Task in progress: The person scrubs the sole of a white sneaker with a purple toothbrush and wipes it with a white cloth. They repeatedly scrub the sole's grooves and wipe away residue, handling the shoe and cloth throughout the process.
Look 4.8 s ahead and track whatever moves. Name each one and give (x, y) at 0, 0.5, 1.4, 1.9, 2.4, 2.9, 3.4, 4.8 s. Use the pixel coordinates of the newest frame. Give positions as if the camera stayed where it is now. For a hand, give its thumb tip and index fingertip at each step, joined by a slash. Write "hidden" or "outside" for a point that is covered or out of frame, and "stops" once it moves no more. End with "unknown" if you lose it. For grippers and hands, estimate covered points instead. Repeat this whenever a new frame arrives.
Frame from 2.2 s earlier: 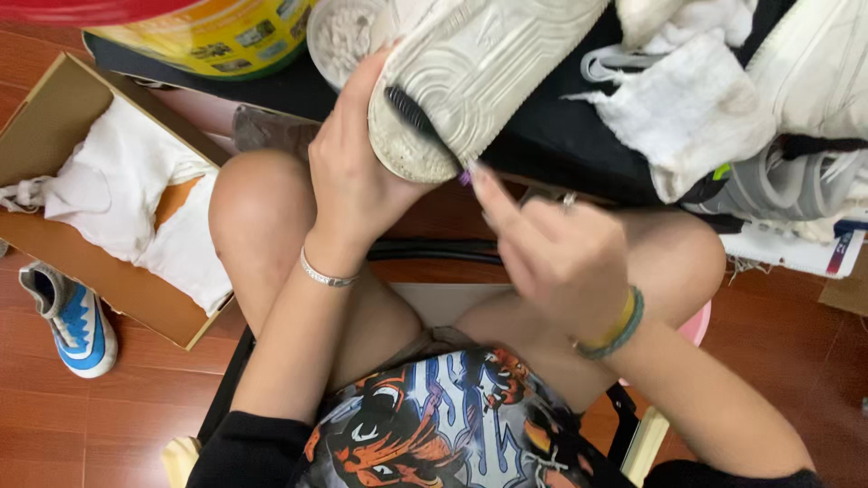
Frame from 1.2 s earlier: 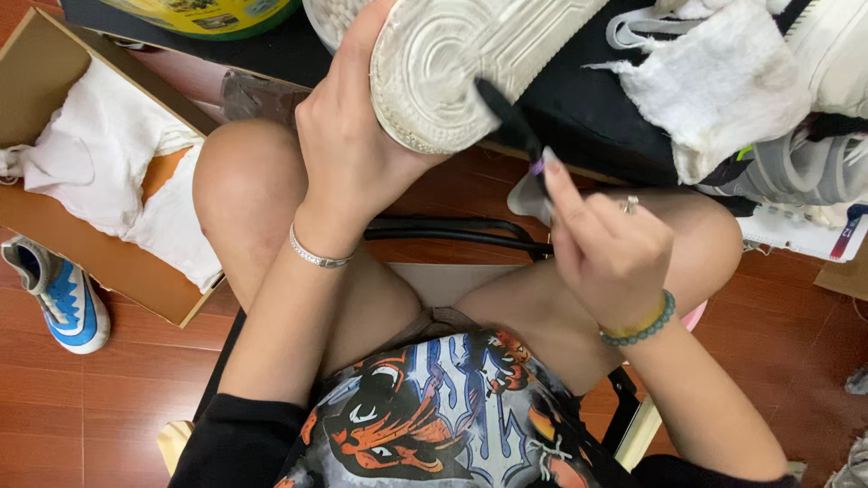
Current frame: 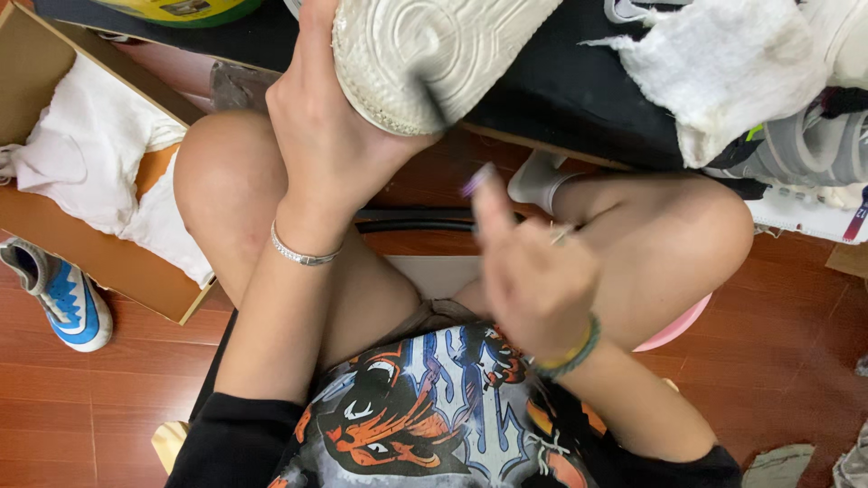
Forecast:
white sneaker: (464, 20) (445, 20) outside outside outside outside outside outside
purple toothbrush: (469, 183) (544, 77) (616, 20) (498, 72) stops
white cloth: (719, 70) (719, 70) (719, 70) (806, 62) outside (555, 11) (511, 30) (503, 44)
left hand: (448, 94)/outside (455, 101)/outside (399, 65)/outside (421, 132)/(270, 30) (446, 125)/(302, 3) (469, 103)/outside (466, 96)/outside (472, 87)/outside
right hand: (521, 207)/(516, 159) (549, 150)/(550, 105) (649, 69)/(672, 7) (798, 73)/outside outside outside outside (589, 68)/(626, 2)

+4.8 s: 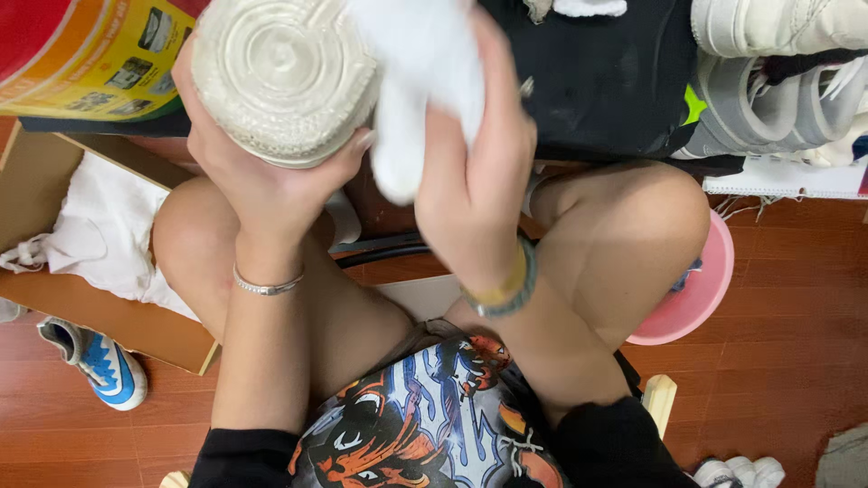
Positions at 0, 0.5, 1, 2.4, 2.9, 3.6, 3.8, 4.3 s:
white sneaker: (298, 41) (372, 18) (364, 11) (359, 10) outside outside outside outside
purple toothbrush: (431, 97) (431, 97) (431, 97) (431, 97) (431, 97) (431, 97) (431, 97) (433, 33)
white cloth: (420, 75) outside hidden outside (338, 49) outside outside outside
left hand: (369, 133)/(222, 32) (376, 157)/(304, 103) (355, 156)/(348, 129) (365, 151)/(345, 107) (365, 154)/(353, 115) (393, 176)/(295, 94) (328, 135)/(186, 61) (318, 161)/(162, 110)
right hand: (456, 105)/(473, 39) outside unknown

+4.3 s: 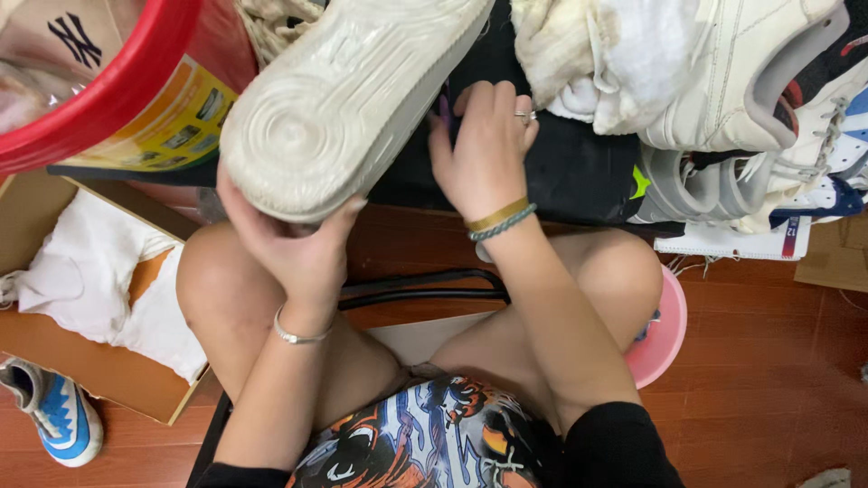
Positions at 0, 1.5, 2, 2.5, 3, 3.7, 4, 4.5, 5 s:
white sneaker: (366, 75) (358, 127) (382, 146) (384, 143) (381, 145) (376, 144) stops
purple toothbrush: (445, 106) (491, 112) (456, 177) (423, 243) (428, 243) (438, 214) (432, 211) (476, 119) (463, 181)
left hand: (364, 200)/(240, 154) (371, 245)/(253, 191) (360, 237)/(285, 190) (361, 239)/(292, 190) (358, 241)/(294, 192) (359, 247)/(291, 198) (358, 244)/(293, 197) (359, 242)/(292, 191) (355, 240)/(286, 188)
right hand: (436, 120)/(460, 109) (504, 151)/(496, 143) (480, 208)/(479, 192) (452, 269)/(451, 253) (447, 284)/(444, 267) (457, 244)/(458, 240) (456, 224)/(461, 222) (497, 150)/(500, 156) (473, 207)/(478, 209)

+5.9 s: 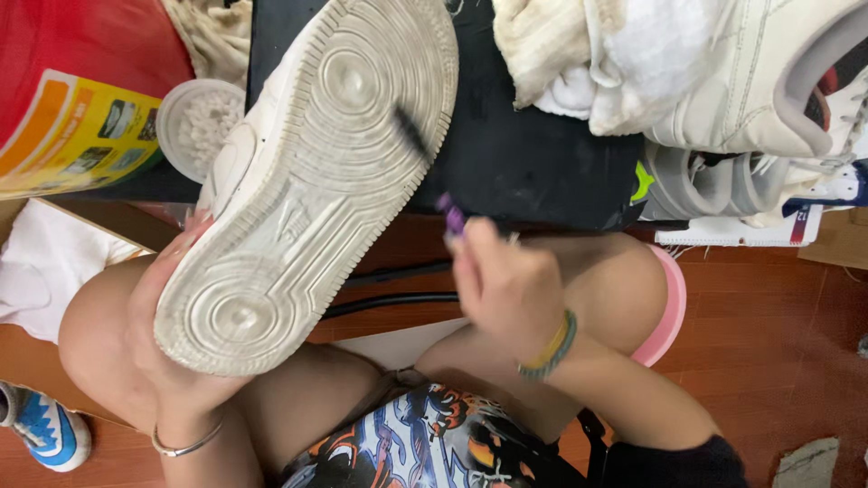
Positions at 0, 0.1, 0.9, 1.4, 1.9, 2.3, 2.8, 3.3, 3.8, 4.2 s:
purple toothbrush: (450, 214) (459, 195) (433, 246) (431, 244) (421, 245) (455, 220) (480, 224) (410, 284) (434, 261) (449, 244)
left hand: (296, 316)/(185, 244) (292, 319)/(182, 245) (293, 320)/(188, 250) (299, 313)/(188, 250) (303, 310)/(188, 251) (304, 310)/(195, 252) (305, 309)/(190, 249) (310, 302)/(198, 248) (307, 301)/(194, 247) (303, 308)/(188, 244)
right hand: (459, 236)/(472, 245) (456, 232)/(473, 243) (455, 245)/(463, 250) (438, 257)/(437, 270) (428, 260)/(432, 263) (455, 237)/(462, 249) (466, 255)/(466, 260) (411, 300)/(426, 287) (447, 281)/(456, 317) (461, 258)/(460, 263)

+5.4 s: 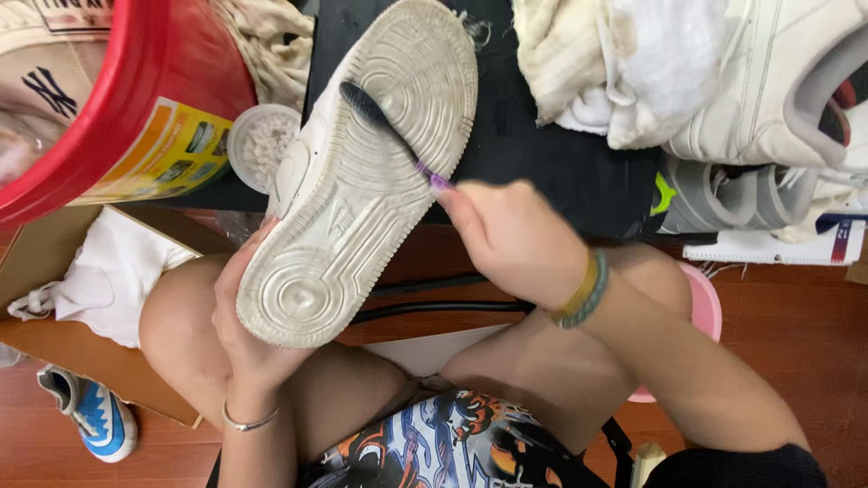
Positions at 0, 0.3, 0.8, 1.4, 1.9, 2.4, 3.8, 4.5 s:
purple toothbrush: (431, 176) (453, 145) (496, 135) (493, 119) (514, 176) (501, 186) (478, 219) (462, 107)
right hand: (468, 175)/(476, 186) (453, 192)/(460, 202) (495, 179)/(495, 193) (503, 143)/(513, 177) (520, 196)/(526, 227) (505, 221)/(501, 252) (483, 239)/(482, 264) (459, 129)/(472, 162)

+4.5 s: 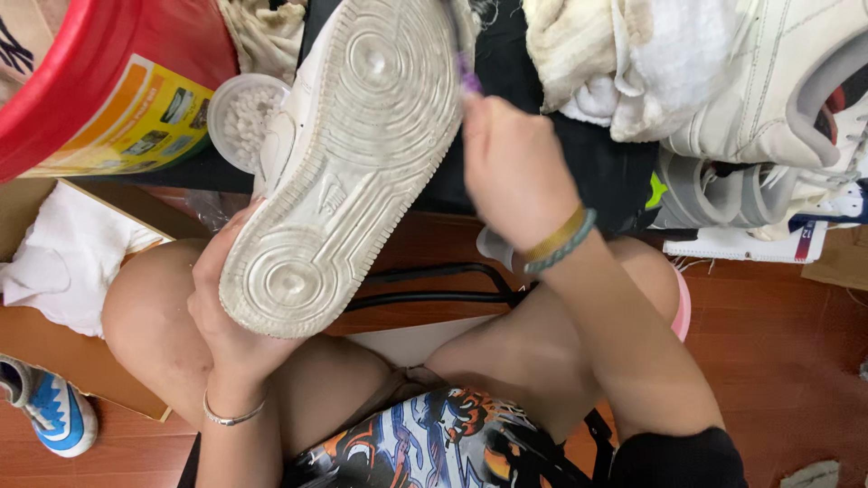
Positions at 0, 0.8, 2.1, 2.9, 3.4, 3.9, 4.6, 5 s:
white sneaker: (339, 165) (344, 160) (299, 139) (284, 131) (305, 136) (327, 156) (339, 169) (334, 169)
purple toothbrush: (467, 75) (418, 146) (556, 114) (548, 91) (541, 69) stops
white cloth: (671, 68) (671, 68) (671, 68) (490, 35) (500, 18) (507, 6) (400, 28) (376, 140)
left hand: (342, 272)/(239, 217) (340, 272)/(235, 215) (309, 290)/(218, 239) (295, 292)/(220, 250) (321, 287)/(225, 238) (342, 284)/(220, 233) (341, 280)/(247, 237) (344, 275)/(250, 237)
right hand: (465, 97)/(475, 136) (448, 158)/(463, 176) (548, 143)/(580, 146) (517, 74)/outside unknown

